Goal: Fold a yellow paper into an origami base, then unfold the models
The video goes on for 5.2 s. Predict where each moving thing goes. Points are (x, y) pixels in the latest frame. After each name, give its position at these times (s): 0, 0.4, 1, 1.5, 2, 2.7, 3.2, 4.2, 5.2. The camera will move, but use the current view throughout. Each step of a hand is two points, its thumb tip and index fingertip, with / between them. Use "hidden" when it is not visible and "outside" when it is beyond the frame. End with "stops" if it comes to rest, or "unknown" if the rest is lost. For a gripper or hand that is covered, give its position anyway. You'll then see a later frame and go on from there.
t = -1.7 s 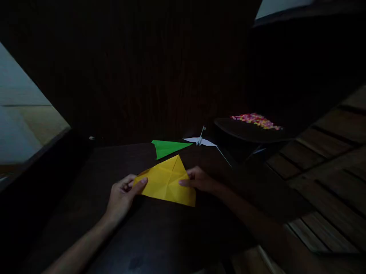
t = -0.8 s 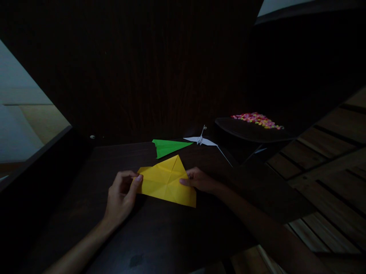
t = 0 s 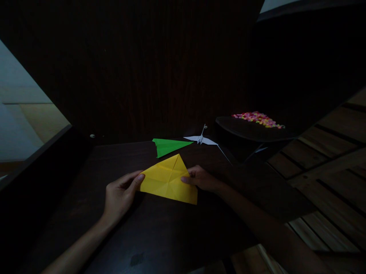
left hand: (145, 176)/(144, 173) (147, 176)/(146, 177) (152, 178)/(150, 182) (154, 180)/(156, 185) (154, 186)/(159, 190) (151, 179)/(153, 182) (151, 178)/(149, 184) (142, 189)/(154, 187) (148, 183)/(150, 164)
right hand: (181, 180)/(178, 183) (181, 179)/(179, 183) (182, 172)/(179, 176) (184, 171)/(180, 177) (183, 174)/(180, 182) (184, 167)/(183, 166) (186, 166)/(186, 169) (189, 177)/(186, 183) (185, 178)/(178, 161)

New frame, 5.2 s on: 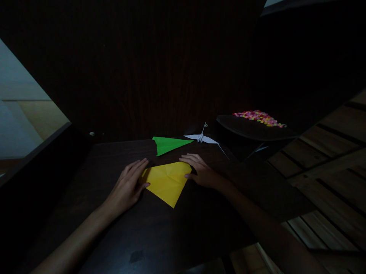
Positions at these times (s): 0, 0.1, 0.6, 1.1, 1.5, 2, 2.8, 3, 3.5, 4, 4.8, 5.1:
yellow origami paper: (169, 181) (168, 181) (169, 183) (170, 187) stops
left hand: (147, 181)/(149, 162) (147, 181)/(147, 161) (147, 182)/(147, 165) (148, 182)/(152, 180) (145, 184)/(152, 185) (145, 193)/(152, 186) (155, 192)/(163, 180) (155, 192)/(163, 181) (154, 192)/(162, 180) (157, 189)/(157, 186) (153, 187)/(149, 189) (152, 187)/(146, 190)
right hand: (185, 176)/(178, 160) (185, 176)/(178, 159) (185, 177)/(178, 164) (185, 175)/(184, 177) (187, 175)/(186, 179) (182, 182)/(187, 182) (177, 185)/(168, 176) (179, 184)/(169, 176) (184, 179)/(181, 178) (180, 177)/(183, 178) (185, 174)/(188, 174) (185, 174)/(188, 174)

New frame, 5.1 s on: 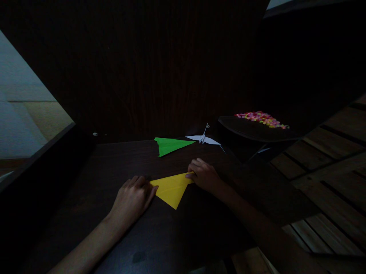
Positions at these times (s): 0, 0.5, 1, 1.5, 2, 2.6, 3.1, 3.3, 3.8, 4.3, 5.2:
yellow origami paper: (173, 189) (173, 189) (173, 190) (170, 189) (167, 184) (168, 172) (169, 173) (169, 174) (168, 178) (167, 181) (165, 183)
left hand: (155, 187)/(149, 191) (157, 188)/(154, 183) (158, 188)/(152, 186) (155, 180)/(150, 184) (152, 178)/(147, 180) (150, 182)/(154, 181) (150, 185)/(156, 181) (150, 186)/(156, 181) (153, 189)/(160, 185) (154, 191)/(162, 186) (157, 195)/(168, 186)
right hand: (187, 174)/(191, 175) (189, 175)/(191, 175) (189, 175)/(190, 175) (185, 176)/(185, 175) (186, 171)/(188, 172) (188, 172)/(187, 173) (188, 173)/(186, 175) (186, 175)/(185, 176) (181, 182)/(179, 185) (178, 189)/(176, 190) (177, 190)/(172, 189)

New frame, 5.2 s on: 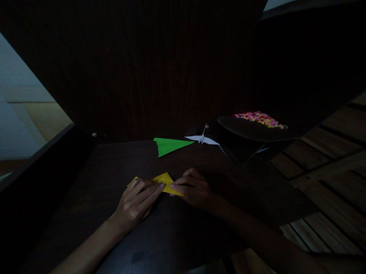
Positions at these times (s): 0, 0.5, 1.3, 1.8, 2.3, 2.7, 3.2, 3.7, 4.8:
yellow origami paper: (163, 183) (162, 180) (149, 177) (148, 180) (148, 186) stops
left hand: (155, 195)/(167, 186) (151, 194)/(161, 185) (158, 194)/(168, 186) (160, 195)/(171, 186) (161, 196)/(170, 188) (161, 197)/(171, 184) (162, 198)/(174, 185) (161, 198)/(175, 185) (169, 212)/(177, 190)
right hand: (175, 190)/(170, 189) (178, 179)/(179, 179) (171, 184)/(169, 185) (172, 184)/(167, 178) (173, 190)/(168, 186) (174, 193)/(171, 193) (179, 191)/(175, 192) (180, 194)/(177, 195) (180, 194)/(187, 199)

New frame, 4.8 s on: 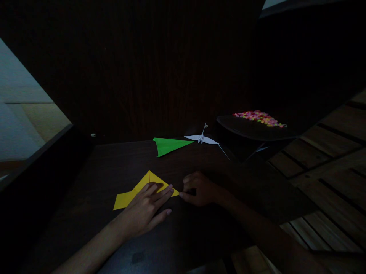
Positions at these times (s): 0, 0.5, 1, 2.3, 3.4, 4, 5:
yellow origami paper: (149, 186) (164, 193) (171, 199) (173, 202) (173, 207) stops
left hand: (169, 212)/(177, 191) (174, 236)/(181, 230) (177, 234)/(179, 242) (168, 239)/(173, 185) (166, 243)/(172, 185) (165, 245)/(173, 189) unknown
right hand: (180, 195)/(186, 199) (180, 177)/(179, 180) (178, 179)/(174, 173) (175, 185)/(169, 176) (180, 183)/(172, 176) (181, 180)/(174, 176) (175, 180)/(170, 180)

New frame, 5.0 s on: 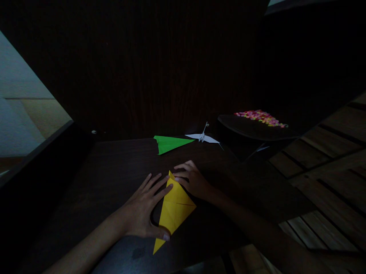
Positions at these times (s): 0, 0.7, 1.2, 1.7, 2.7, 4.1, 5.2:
yellow origami paper: (175, 206) (175, 206) (175, 207) (174, 207) (174, 208) (173, 201) (170, 183)
right hand: (176, 178)/(170, 177) (175, 181)/(168, 180) (176, 182)/(168, 180) (177, 181)/(168, 178) (177, 180)/(171, 175) (184, 180)/(179, 176) (185, 175)/(186, 172)

